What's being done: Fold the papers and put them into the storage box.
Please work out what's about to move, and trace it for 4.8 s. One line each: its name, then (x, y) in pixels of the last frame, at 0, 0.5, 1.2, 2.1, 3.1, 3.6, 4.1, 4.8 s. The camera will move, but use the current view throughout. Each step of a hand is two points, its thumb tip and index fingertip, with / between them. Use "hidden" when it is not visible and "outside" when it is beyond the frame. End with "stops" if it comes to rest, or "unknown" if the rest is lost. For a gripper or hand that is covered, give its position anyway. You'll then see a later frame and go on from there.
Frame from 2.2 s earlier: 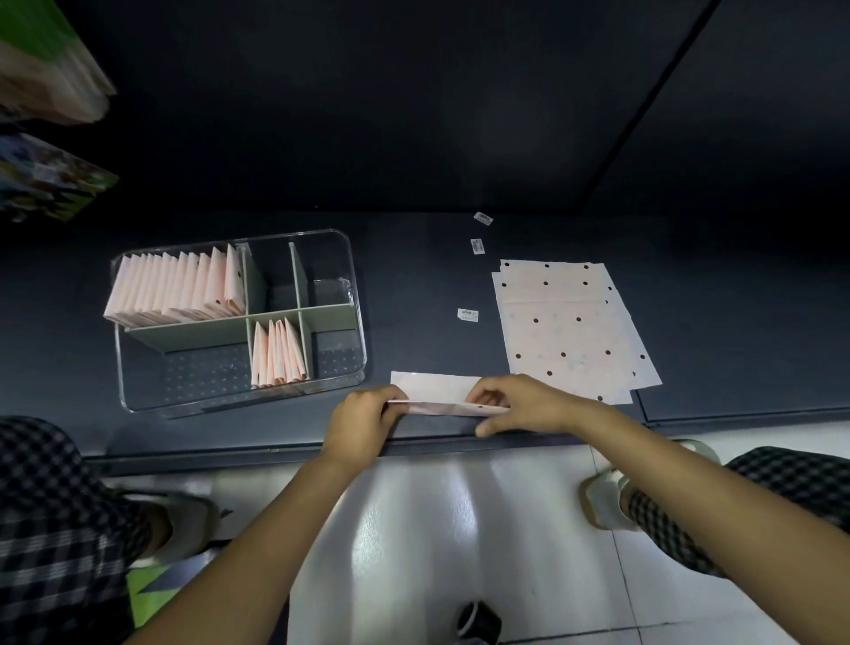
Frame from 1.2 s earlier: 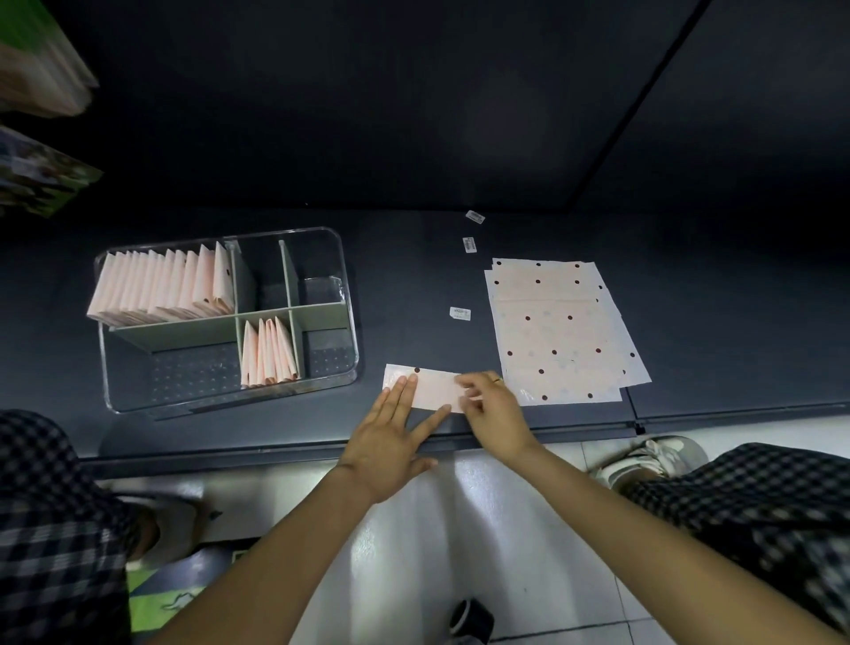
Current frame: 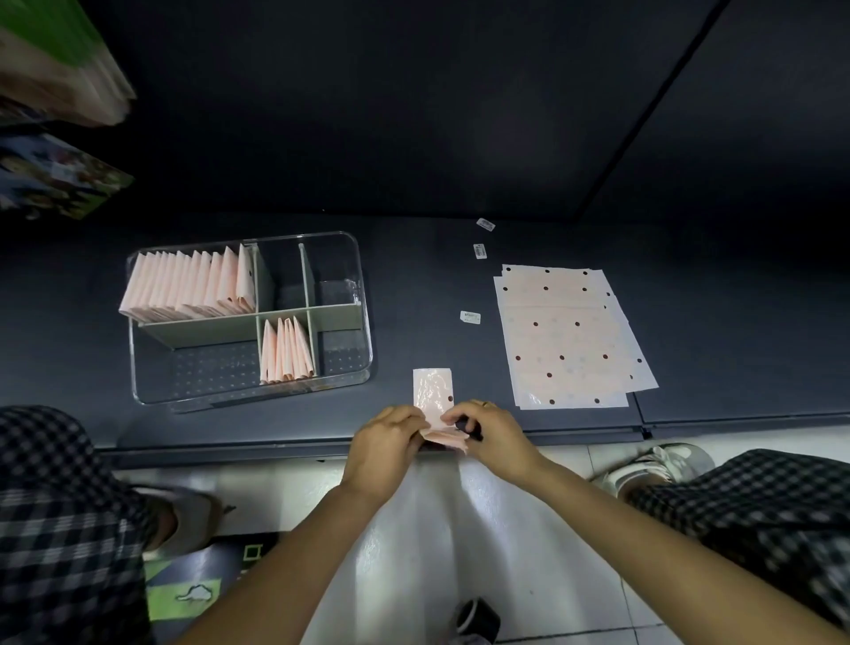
pink polka-dot paper: (436, 408) (435, 395) (434, 399) (375, 366) (297, 336) (291, 349) hidden hidden
left hand: (422, 436)/(426, 430) (434, 462)/(435, 417) (437, 458)/(436, 402) (342, 346)/(350, 333) (291, 351)/(289, 346) (281, 354)/(290, 343) (418, 404)/(423, 394) (446, 448)/(456, 417)
right hand: (451, 440)/(443, 418) (441, 411)/(451, 409) (432, 381)/(429, 356) (389, 365)/(387, 366) (308, 337)/(314, 341) (296, 351)/(304, 362) (529, 405)/(538, 387) (524, 407)/(525, 401)

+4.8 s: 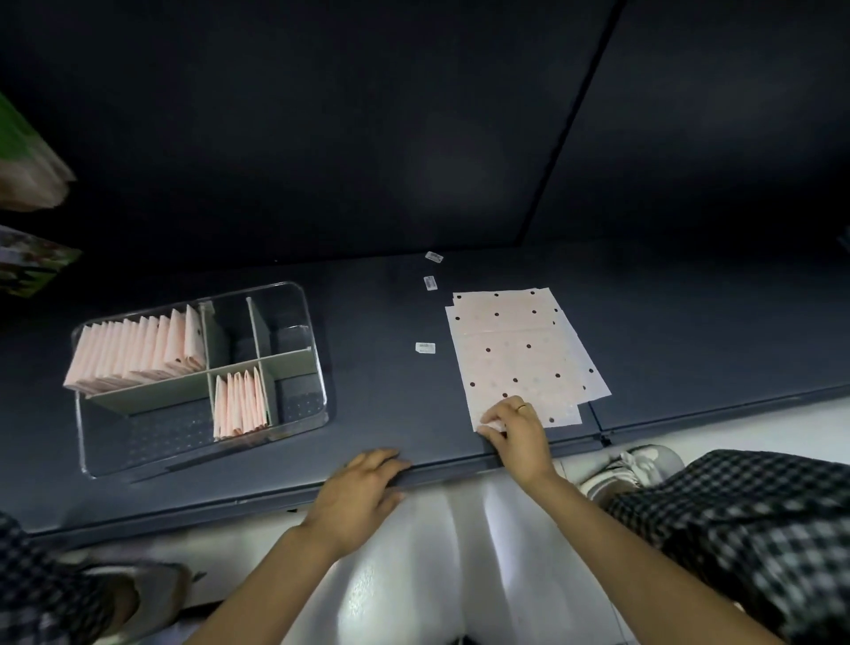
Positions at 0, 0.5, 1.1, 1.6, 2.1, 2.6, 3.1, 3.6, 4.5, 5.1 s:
pink polka-dot paper: (513, 362) (447, 410) (422, 427) (417, 426) (414, 424) (414, 427) (412, 421) (412, 417) (405, 416) (403, 415)
left hand: (406, 482)/(415, 449) (415, 477)/(417, 431) (380, 416)/(376, 415) (419, 510)/(409, 452) (418, 522)/(404, 454) (387, 504)/(385, 463) (380, 471)/(386, 453) (362, 416)/(368, 426) (421, 473)/(388, 413) (423, 477)/(404, 417)
right hand: (484, 429)/(485, 423) (408, 453)/(408, 458) (458, 390)/(459, 397) (444, 389)/(449, 389) (416, 478)/(411, 441) (460, 455)/(467, 448) (447, 458)/(444, 444) (452, 402)/(471, 409) (456, 379)/(460, 370) (451, 393)/(448, 376)

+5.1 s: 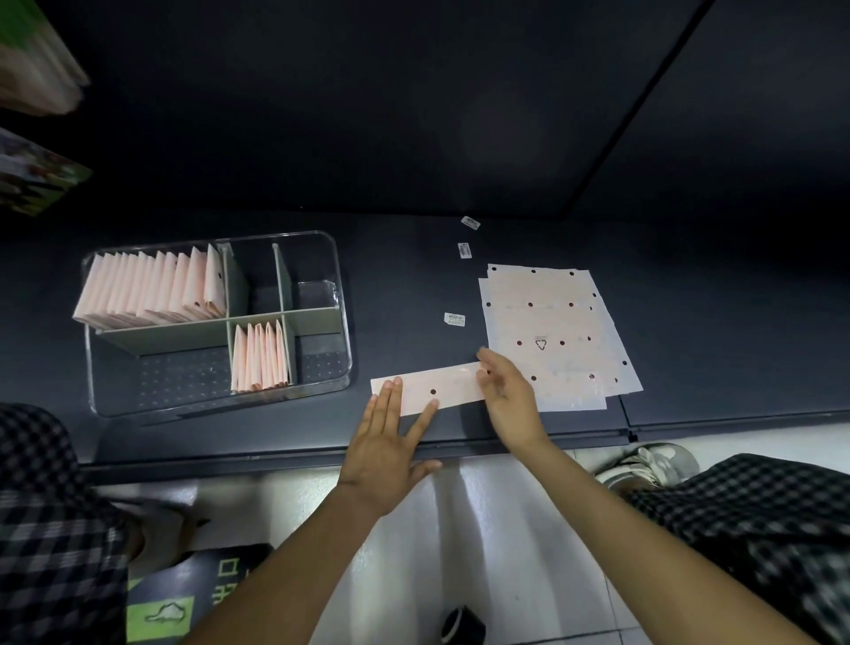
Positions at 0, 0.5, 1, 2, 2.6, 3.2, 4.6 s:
pink polka-dot paper: (430, 388) (432, 392) (441, 418) (441, 391) (439, 392) (440, 393) (328, 366)
left hand: (444, 454)/(432, 391) (441, 451)/(425, 407) (413, 461)/(422, 435) (432, 411)/(419, 388) (455, 456)/(462, 404) (448, 471)/(458, 418) (275, 372)/(268, 361)
right hand: (481, 371)/(478, 352) (472, 399)/(477, 401) (474, 423)/(474, 440) (450, 394)/(457, 411) (453, 383)/(445, 374) (438, 374)/(440, 355) (347, 368)/(347, 380)

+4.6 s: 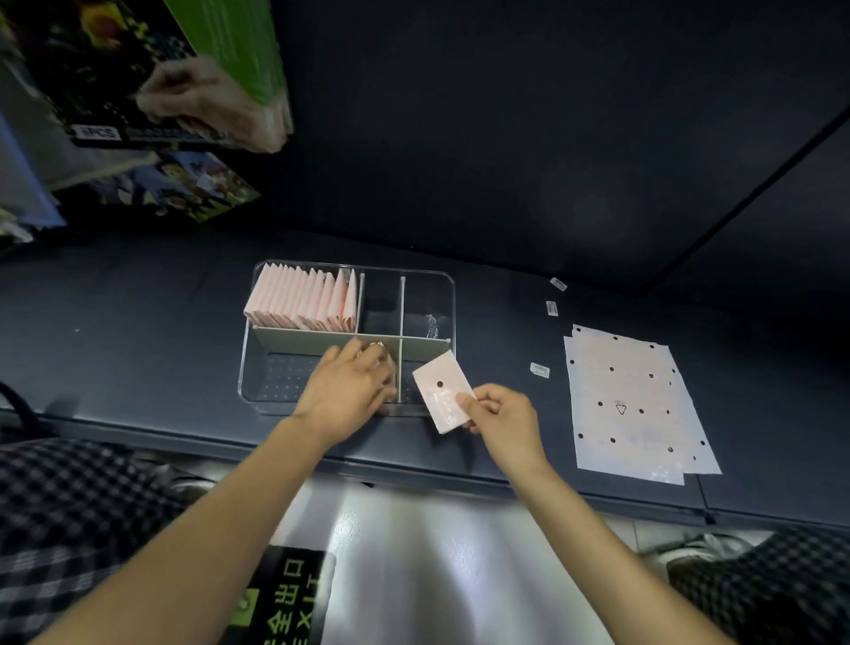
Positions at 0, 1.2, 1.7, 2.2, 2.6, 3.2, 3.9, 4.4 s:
pink polka-dot paper: (445, 391) (387, 376) hidden hidden hidden hidden hidden hidden
pink polka-dot paper: (623, 404) (623, 404) (623, 404) (592, 420) (532, 435) (526, 427) (510, 429) (515, 430)
left hand: (392, 388)/(383, 378) (390, 409)/(393, 368) (486, 475)/(483, 442) (513, 487)/(525, 429) (511, 462)/(505, 476) (511, 436)/(499, 388) (508, 523)/(506, 456) (496, 509)/(508, 454)
right hand: (460, 396)/(461, 407) (395, 376)/(396, 381) (595, 463)/(613, 445) (579, 447)/(574, 454) (548, 444)/(537, 464) (555, 417)/(581, 435) (570, 423)/(573, 417) (576, 487)/(573, 453)

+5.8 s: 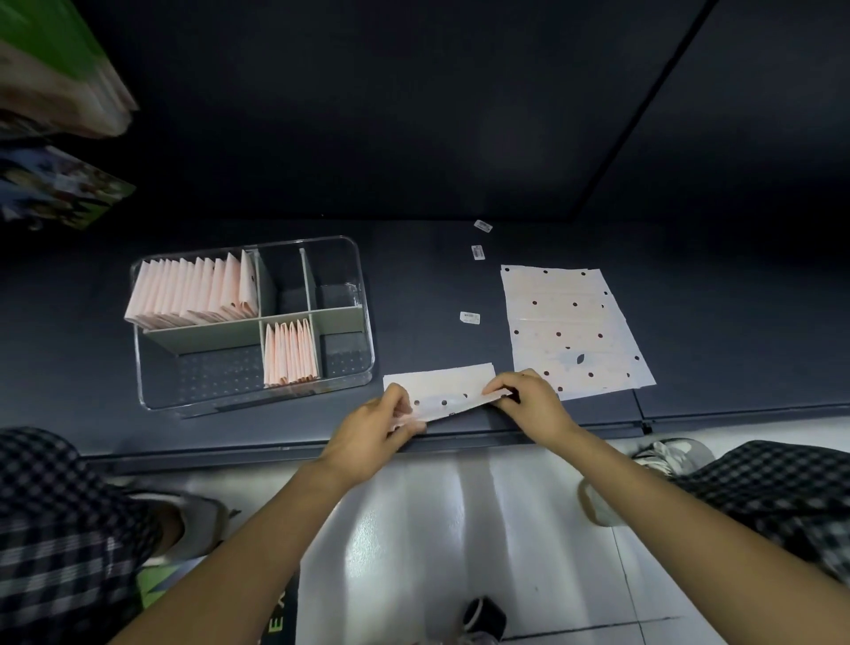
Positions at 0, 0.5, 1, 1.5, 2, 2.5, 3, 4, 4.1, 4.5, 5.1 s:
pink polka-dot paper: (442, 392) (448, 384) (443, 390) (442, 391) (445, 399) (441, 418) (434, 397) (433, 394) (432, 394) (433, 395) (432, 386)
left hand: (420, 420)/(405, 410) (446, 423)/(447, 378) (446, 448)/(431, 381) (441, 451)/(440, 390) (446, 450)/(441, 405) (424, 460)/(436, 428) (421, 422)/(417, 423) (438, 450)/(431, 383) (438, 448)/(422, 381) (437, 434)/(417, 377) (419, 386)/(419, 380)
right hand: (492, 397)/(484, 394) (492, 383)/(491, 379) (477, 379)/(477, 354) (471, 405)/(481, 366) (475, 411)/(484, 414) (476, 458)/(446, 415) (443, 408)/(448, 408) (432, 448)/(442, 392) (435, 445)/(441, 393) (432, 379)/(430, 356) (444, 387)/(456, 376)

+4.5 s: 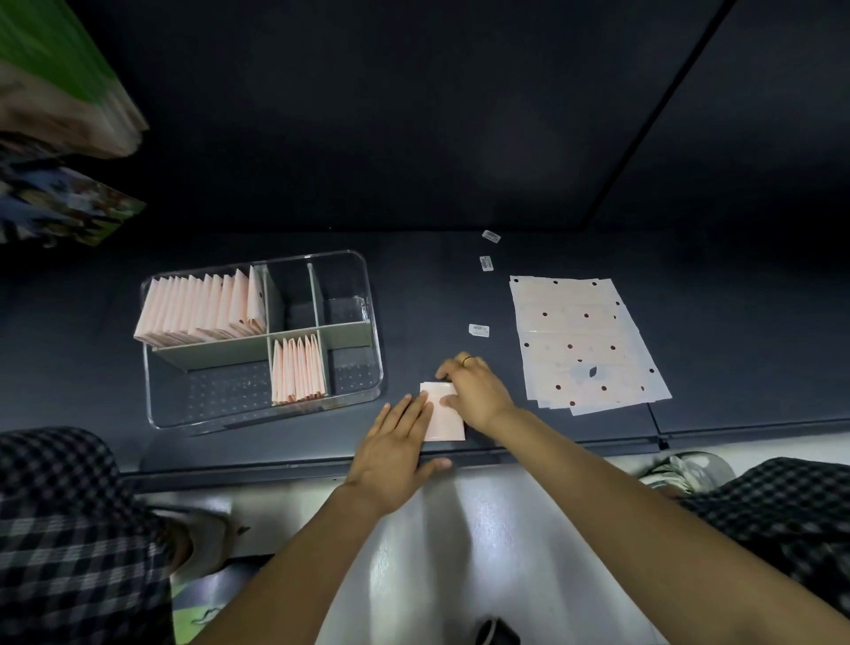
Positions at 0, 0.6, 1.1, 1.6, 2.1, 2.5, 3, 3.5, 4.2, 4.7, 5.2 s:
pink polka-dot paper: (442, 411) (442, 403) (377, 378) (336, 365) (337, 368) (340, 368) stops
pink polka-dot paper: (586, 343) (586, 343) (586, 343) (586, 343) (586, 343) (579, 341) (494, 395) (481, 393) (478, 392) (482, 383) (479, 381)
left hand: (447, 451)/(426, 392) (429, 403)/(429, 396) (359, 384)/(363, 370) (316, 362)/(326, 340) (331, 364)/(331, 361) (393, 357)/(388, 348) (459, 410)/(461, 421) (470, 422)/(467, 383) (481, 455)/(474, 406) (437, 393)/(434, 387) (476, 440)/(478, 403)
right hand: (442, 394)/(439, 371) (454, 404)/(466, 392) (391, 373)/(394, 380) (338, 359)/(350, 364) (534, 394)/(552, 370) (543, 386)/(541, 388) (507, 379)/(498, 395) (501, 358)/(505, 360) (521, 432)/(522, 420) (522, 400)/(526, 391) (521, 379)/(535, 377)

